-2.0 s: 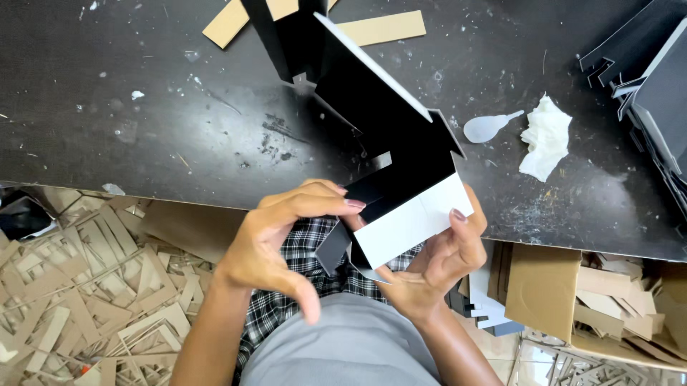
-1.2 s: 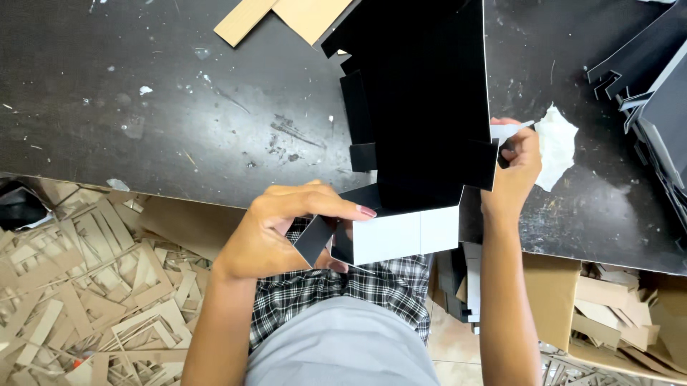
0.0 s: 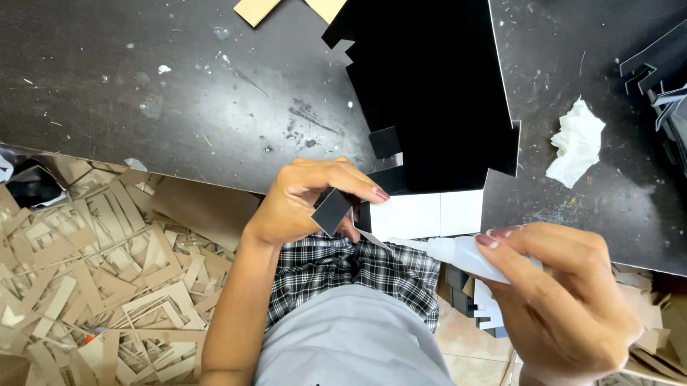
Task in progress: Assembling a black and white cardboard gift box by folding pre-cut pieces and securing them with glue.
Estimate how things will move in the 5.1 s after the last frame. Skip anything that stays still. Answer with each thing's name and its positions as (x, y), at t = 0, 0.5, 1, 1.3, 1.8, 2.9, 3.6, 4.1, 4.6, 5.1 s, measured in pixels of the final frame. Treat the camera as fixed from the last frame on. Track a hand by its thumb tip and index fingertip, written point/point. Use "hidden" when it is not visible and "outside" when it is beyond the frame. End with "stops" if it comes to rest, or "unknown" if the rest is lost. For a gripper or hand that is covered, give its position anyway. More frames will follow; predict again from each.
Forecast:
black and white cardboard gift box: (427, 123) (428, 125) (428, 127) (428, 127) (427, 128) (428, 127) (429, 120) (427, 119) (430, 119) (455, 116)
small translucent glue bottle: (472, 255) (462, 248) (459, 249) (462, 251) (460, 250) (488, 249) (511, 168) (513, 158) (526, 152) (526, 152)
left hand: (369, 226)/(374, 202) (364, 224)/(372, 201) (366, 228)/(371, 201) (368, 226)/(370, 202) (363, 224)/(368, 200) (361, 220)/(369, 198) (365, 221)/(372, 194) (365, 219)/(372, 190) (372, 221)/(380, 188) (371, 196)/(355, 182)
right hand: (493, 249)/(486, 246) (477, 237)/(470, 237) (475, 238)/(469, 240) (487, 245)/(473, 244) (486, 246)/(468, 244) (507, 238)/(501, 242) (498, 175)/(518, 161) (506, 177)/(538, 152) (430, 222)/(433, 198) (432, 206)/(438, 199)

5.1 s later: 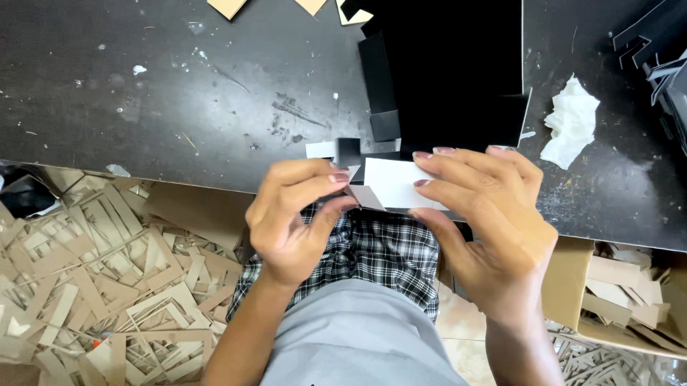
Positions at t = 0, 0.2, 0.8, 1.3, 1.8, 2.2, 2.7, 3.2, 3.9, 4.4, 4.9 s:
black and white cardboard gift box: (435, 107) (433, 105) (431, 106) (433, 107) (431, 108) (423, 112) (379, 100) (388, 115) (295, 128) (343, 133) (319, 120)
left hand: (354, 195)/(336, 181) (344, 197)/(337, 185) (360, 193)/(359, 180) (361, 186)/(362, 180) (358, 194)/(363, 181) (374, 226)/(311, 137) (395, 226)/(378, 239) (336, 219)/(238, 122) (357, 215)/(264, 168) (376, 211)/(313, 176) (331, 211)/(235, 139)
right hand: (417, 202)/(422, 194) (409, 196)/(413, 195) (409, 197)/(407, 191) (411, 193)/(396, 197) (415, 196)/(395, 200) (415, 223)/(424, 225) (395, 229)/(395, 216) (404, 217)/(410, 215) (460, 205)/(458, 181) (401, 222)/(402, 201) (409, 224)/(430, 177)

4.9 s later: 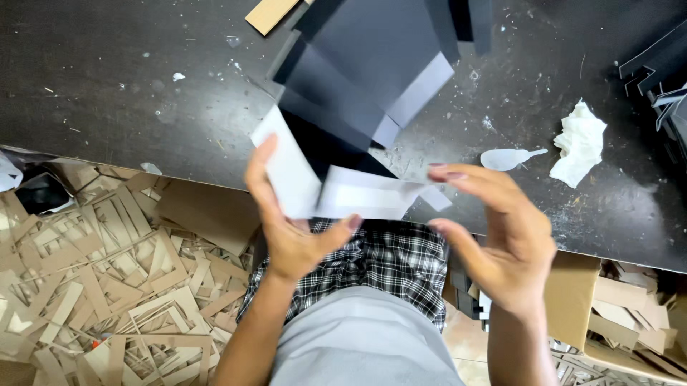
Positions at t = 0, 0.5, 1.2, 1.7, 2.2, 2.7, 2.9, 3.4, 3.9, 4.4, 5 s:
black and white cardboard gift box: (349, 129) (326, 181) (387, 140) (377, 154) (378, 157) (395, 184) (396, 182) (394, 184) (394, 175) (405, 183) (399, 187)
small translucent glue bottle: (506, 159) (506, 159) (506, 159) (506, 159) (506, 159) (506, 159) (506, 159) (506, 159) (521, 158) (557, 272) (453, 261)
left hand: (355, 214)/(270, 142) (192, 144)/(206, 141) (334, 226)/(304, 162) (354, 209)/(348, 215) (385, 237)/(339, 174) (349, 248)/(347, 202) (348, 245)/(347, 205) (345, 239)/(334, 197) (350, 230)/(333, 192) (354, 228)/(351, 204) (356, 238)/(346, 205)
right hand: (432, 228)/(455, 184) (442, 229)/(432, 208) (461, 236)/(487, 211) (408, 231)/(429, 176) (404, 228)/(405, 194) (413, 204)/(378, 196) (413, 203)/(379, 194) (483, 268)/(509, 230) (500, 171)/(520, 149) (550, 258)/(576, 240) (464, 246)/(452, 249)

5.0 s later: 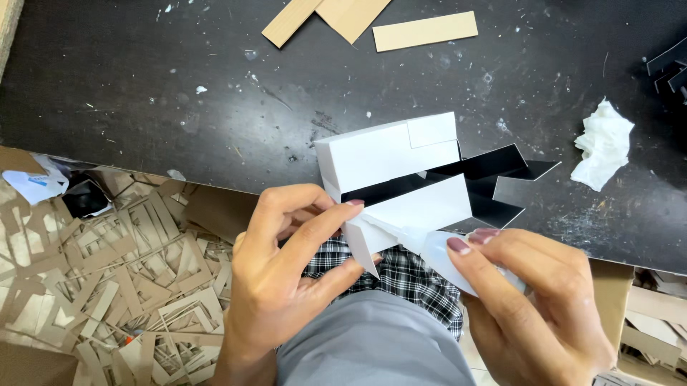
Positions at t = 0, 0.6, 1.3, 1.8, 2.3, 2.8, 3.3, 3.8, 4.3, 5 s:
black and white cardboard gift box: (403, 184) (402, 188) (398, 173) (402, 178) (398, 171) (390, 155) (398, 155) (401, 162) (389, 180) (381, 169)
small translucent glue bottle: (451, 255) (444, 256) (447, 266) (440, 242) (450, 266) (646, 221) (532, 142) stops
left hand: (362, 235)/(351, 203) (359, 238)/(350, 204) (366, 234)/(346, 187) (371, 240)/(351, 195) (369, 232)/(347, 188) (367, 226)/(338, 177) (369, 223)/(343, 172) (370, 227)/(339, 174) (348, 235)/(332, 190) (343, 226)/(326, 204)
right hand: (468, 242)/(454, 245) (455, 259)/(449, 250) (455, 268)/(453, 257) (455, 234)/(450, 232) (461, 266)/(454, 257) (631, 224)/outside (526, 151)/(541, 143) (539, 171)/(603, 134) (389, 221)/(398, 203) (373, 222)/(419, 227)

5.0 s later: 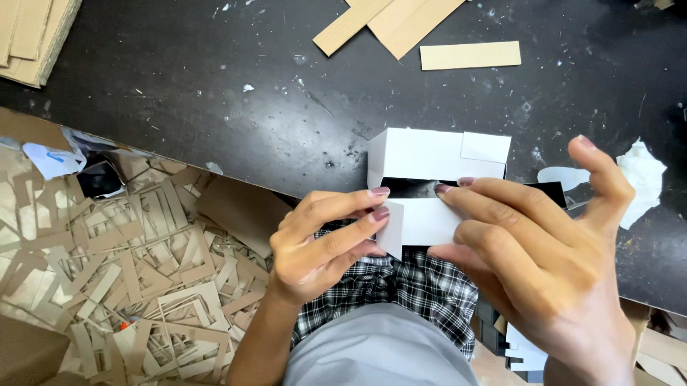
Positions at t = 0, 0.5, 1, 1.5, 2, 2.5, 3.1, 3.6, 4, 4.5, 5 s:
black and white cardboard gift box: (440, 188) (435, 184) (432, 179) (440, 183) (467, 194) (476, 201) (459, 186) (463, 196) (465, 200) (469, 205) (471, 209)
small translucent glue bottle: (561, 178) (561, 178) (561, 178) (561, 178) (561, 178) (561, 178) (570, 184) (602, 263) (610, 310) (604, 335) (592, 339)
left hand: (388, 238)/(379, 215) (391, 232)/(388, 212) (393, 227)/(390, 207) (406, 246)/(409, 222) (441, 270)/(450, 238) (450, 257)/(448, 246) (432, 246)/(436, 231) (442, 252)/(442, 242) (467, 278)/(456, 218) (486, 272)/(459, 220) (487, 270)/(462, 227)
right hand: (431, 239)/(476, 248) (429, 234)/(483, 261) (425, 235)/(475, 261) (433, 244)/(480, 269) (465, 250)/(519, 285) (662, 288)/outside (552, 185)/(568, 175) (568, 261)/(596, 245) (595, 301)/(606, 278) (572, 325)/(628, 325) (562, 330)/(608, 322)

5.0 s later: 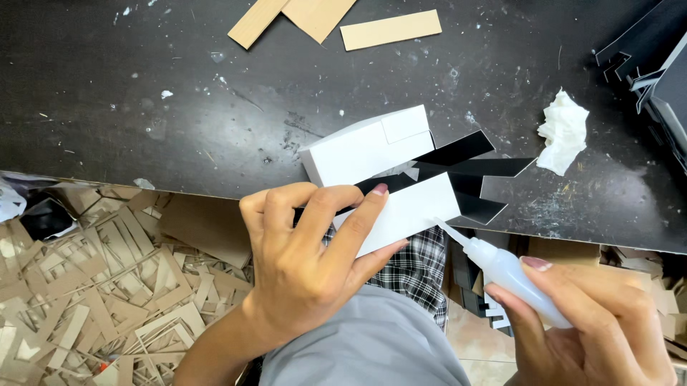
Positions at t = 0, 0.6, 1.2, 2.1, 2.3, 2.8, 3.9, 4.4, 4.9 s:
black and white cardboard gift box: (386, 176) (386, 178) (386, 179) (385, 178) (386, 178) (389, 174) (389, 159) (394, 171) (402, 175)
small translucent glue bottle: (513, 280) (505, 276) (508, 277) (517, 276) (500, 281) (515, 280) (498, 118) (504, 121) (504, 121)
left hand: (411, 233)/(381, 195) (412, 235)/(378, 198) (414, 236)/(379, 201) (412, 235)/(380, 199) (412, 235)/(380, 199) (414, 236)/(380, 197) (408, 216)/(379, 180) (415, 229)/(388, 193) (418, 229)/(403, 191)
right hand: (494, 278)/(531, 262) (489, 280)/(521, 261) (489, 279)/(523, 262) (508, 270)/(536, 266) (486, 289)/(517, 273) (494, 272)/(532, 266) (491, 128)/(505, 118) (537, 188)/(546, 181) (485, 226)/(491, 227)

